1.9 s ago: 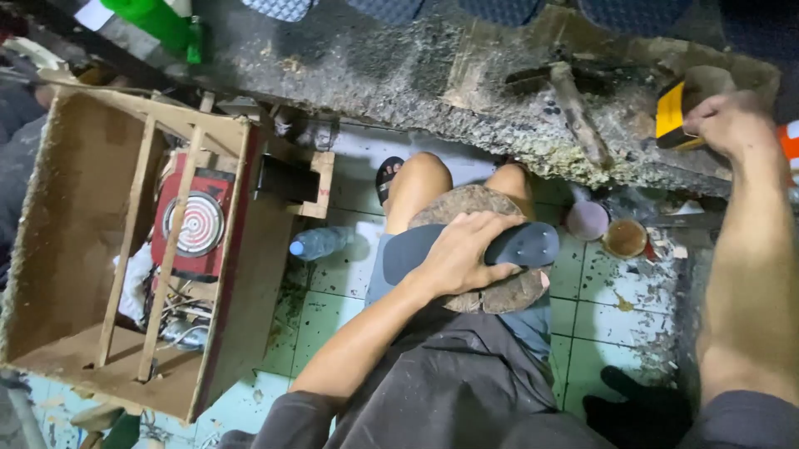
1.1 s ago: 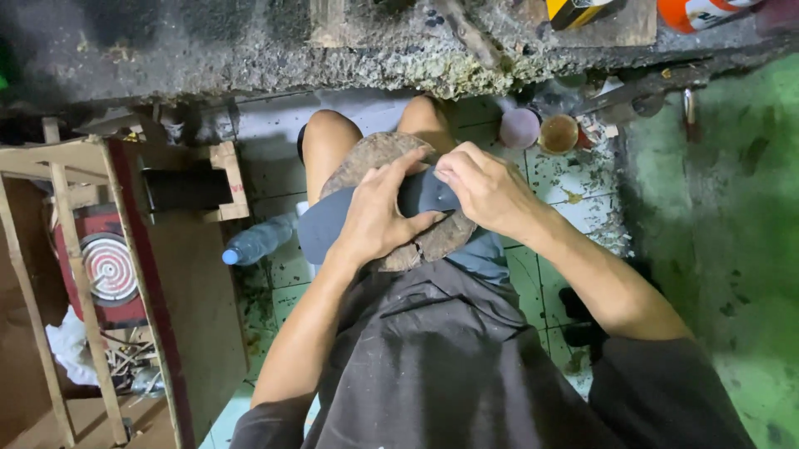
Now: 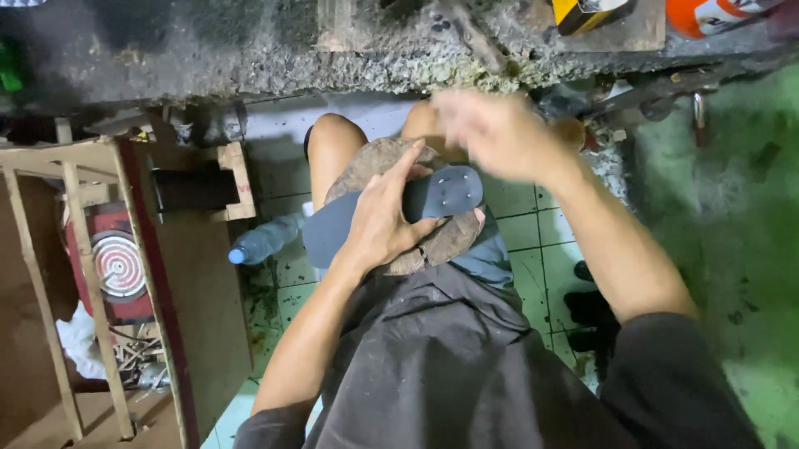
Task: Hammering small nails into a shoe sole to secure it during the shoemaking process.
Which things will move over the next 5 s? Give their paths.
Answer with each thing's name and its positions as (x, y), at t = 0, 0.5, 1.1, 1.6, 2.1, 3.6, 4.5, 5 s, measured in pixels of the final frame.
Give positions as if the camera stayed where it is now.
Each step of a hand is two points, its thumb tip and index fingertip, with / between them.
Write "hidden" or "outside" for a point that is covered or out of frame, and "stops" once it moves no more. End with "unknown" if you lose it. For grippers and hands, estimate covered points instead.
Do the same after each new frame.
dark rubber shoe sole: (393, 213) (390, 213) (394, 213) (396, 213) (395, 242) (623, 367) hidden hidden
wooden-handled cobbler's hammer: (476, 35) (493, 126) (476, 210) (495, 205) (448, 202) (574, 277) (498, 238) (472, 239)
left hand: (433, 221)/(417, 140) (428, 220)/(408, 139) (434, 220)/(415, 136) (435, 222)/(422, 140) (442, 267)/(456, 245) (609, 348)/(612, 316) (488, 248)/(495, 223) (468, 254)/(473, 227)
right hand: (447, 126)/(429, 122) (497, 144)/(488, 141) (485, 229)/(498, 238) (498, 236)/(505, 247) (445, 264)/(458, 194) (618, 379)/(630, 385) (587, 186)/(590, 189) unknown

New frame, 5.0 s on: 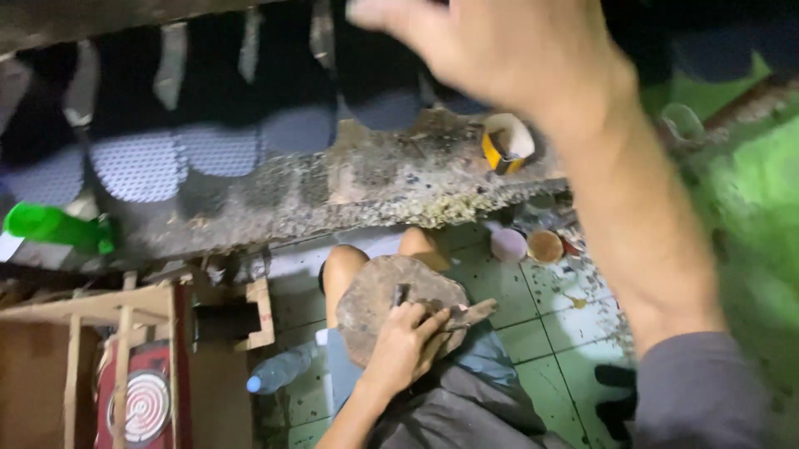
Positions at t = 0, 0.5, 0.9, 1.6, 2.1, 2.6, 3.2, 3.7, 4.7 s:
dark rubber shoe sole: hidden (423, 213) (300, 358) (366, 316) (364, 315) stops
wooden-handled cobbler's hammer: (447, 318) (420, 312) (403, 308) (421, 165) stops
left hand: (447, 332)/(449, 310) (283, 238)/(352, 181) (280, 310)/(297, 284) (412, 315)/(413, 282) (411, 314)/(413, 281) (412, 312)/(413, 277) (409, 314)/(397, 264) (407, 313)/(394, 265) (411, 306)/(399, 263)

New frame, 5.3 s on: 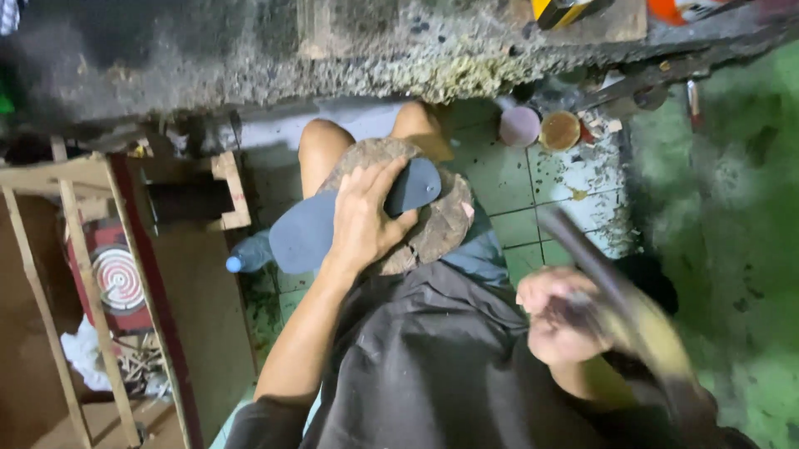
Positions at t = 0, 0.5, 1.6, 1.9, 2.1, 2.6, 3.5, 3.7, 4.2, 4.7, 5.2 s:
wooden-handled cobbler's hammer: (612, 318) (459, 216) (440, 14) (440, 14) (440, 14) (440, 14) (440, 14) (440, 14) (440, 14) (455, 137) (600, 249)
small metal nail: hidden hidden hidden hidden hidden (407, 184) (428, 180) stops
left hand: (411, 215)/(403, 163) (414, 213)/(405, 161) (448, 216)/(408, 181) (445, 225)/(416, 168) (435, 212)/(413, 164) (401, 188)/(406, 188) (427, 226)/(399, 162) (423, 227)/(405, 170) stops
right hand: (477, 252)/(490, 254) (458, 231)/(454, 213) outside outside (469, 113)/(461, 109) (415, 184)/(406, 177) (436, 180)/(431, 177) (430, 183)/(428, 183) (424, 113)/(430, 110) (473, 152)/(462, 116) (496, 247)/(494, 249)

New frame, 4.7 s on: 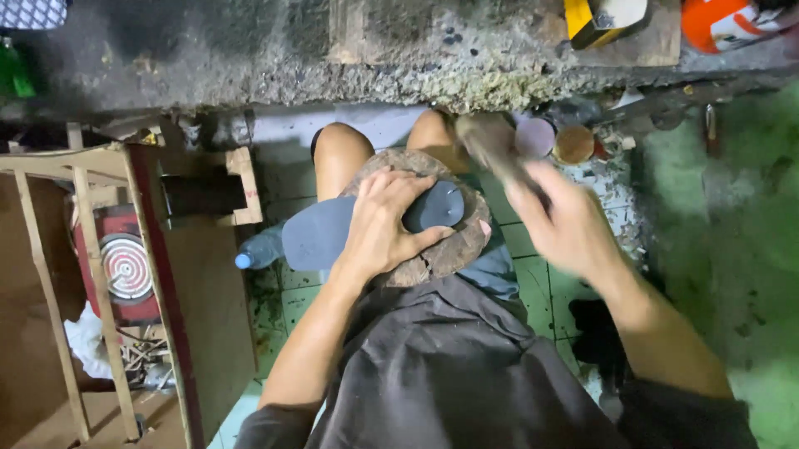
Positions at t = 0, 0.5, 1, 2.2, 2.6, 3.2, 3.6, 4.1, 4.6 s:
dark rubber shoe sole: (373, 223) (377, 225) (376, 221) (381, 228) (398, 223) stops
wooden-handled cobbler's hammer: (502, 162) (635, 282) (485, 217) (519, 37) (519, 37) (519, 37) (519, 37) (478, 36) (559, 299)
left hand: (444, 236)/(429, 183) (446, 238)/(433, 182) (446, 235)/(434, 180) (443, 206)/(437, 178) (452, 226)/(437, 170) (436, 231)/(435, 160) (443, 227)/(434, 160) (440, 223)/(429, 164) (437, 226)/(421, 161)
right hand: (510, 173)/(501, 135) (517, 264)/(515, 266) (493, 243)/(504, 247) (594, 18)/(608, 18) unknown

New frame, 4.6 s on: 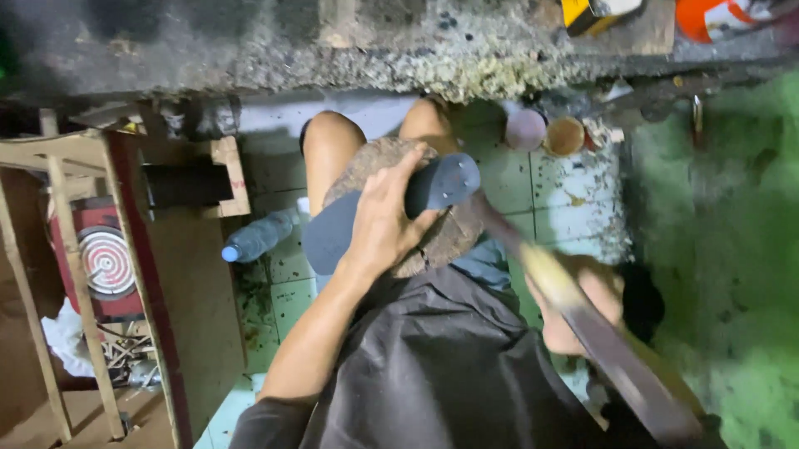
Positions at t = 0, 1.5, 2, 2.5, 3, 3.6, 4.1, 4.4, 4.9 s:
wooden-handled cobbler's hammer: (564, 284) (498, 22) (498, 22) (498, 22) (498, 22) (498, 22) (510, 157) (490, 198) (452, 314)
left hand: (436, 215)/(421, 148) (458, 212)/(435, 149) (454, 223)/(440, 160) (449, 226)/(432, 146) (447, 225)/(429, 145) (445, 226)/(427, 144) (439, 220)/(406, 129) (443, 223)/(406, 131) (446, 226)/(423, 135)
right hand: (508, 246)/(512, 239) outside outside/(618, 4) (531, 99)/(526, 103) (461, 187)/(455, 184) (450, 116)/(464, 111) (503, 167)/(504, 161) (495, 231)/(503, 234) (463, 325)/(469, 292)

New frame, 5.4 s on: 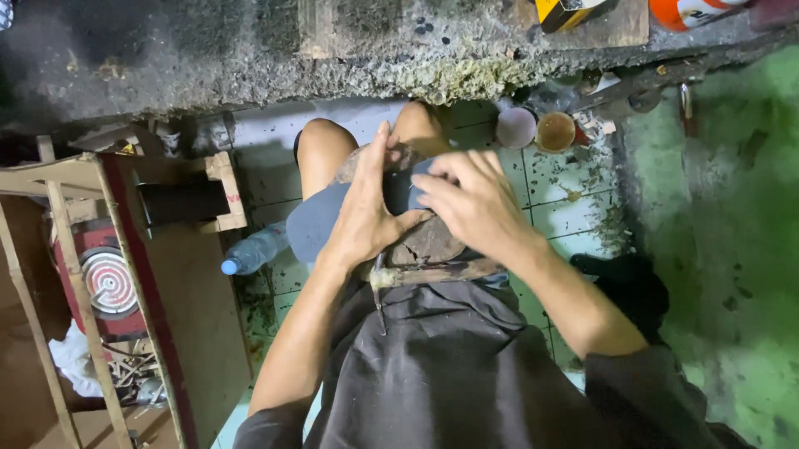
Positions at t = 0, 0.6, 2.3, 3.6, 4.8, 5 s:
wooden-handled cobbler's hammer: (431, 273) (431, 273) (431, 273) (431, 273) (543, 320) (459, 201)
left hand: (427, 213)/(385, 117) (424, 212)/(382, 119) (420, 213)/(398, 143) (415, 219)/(398, 163) (427, 218)/(392, 133) (422, 217)/(387, 125)
right hand: (421, 198)/(418, 190) (434, 162)/(421, 143) unknown

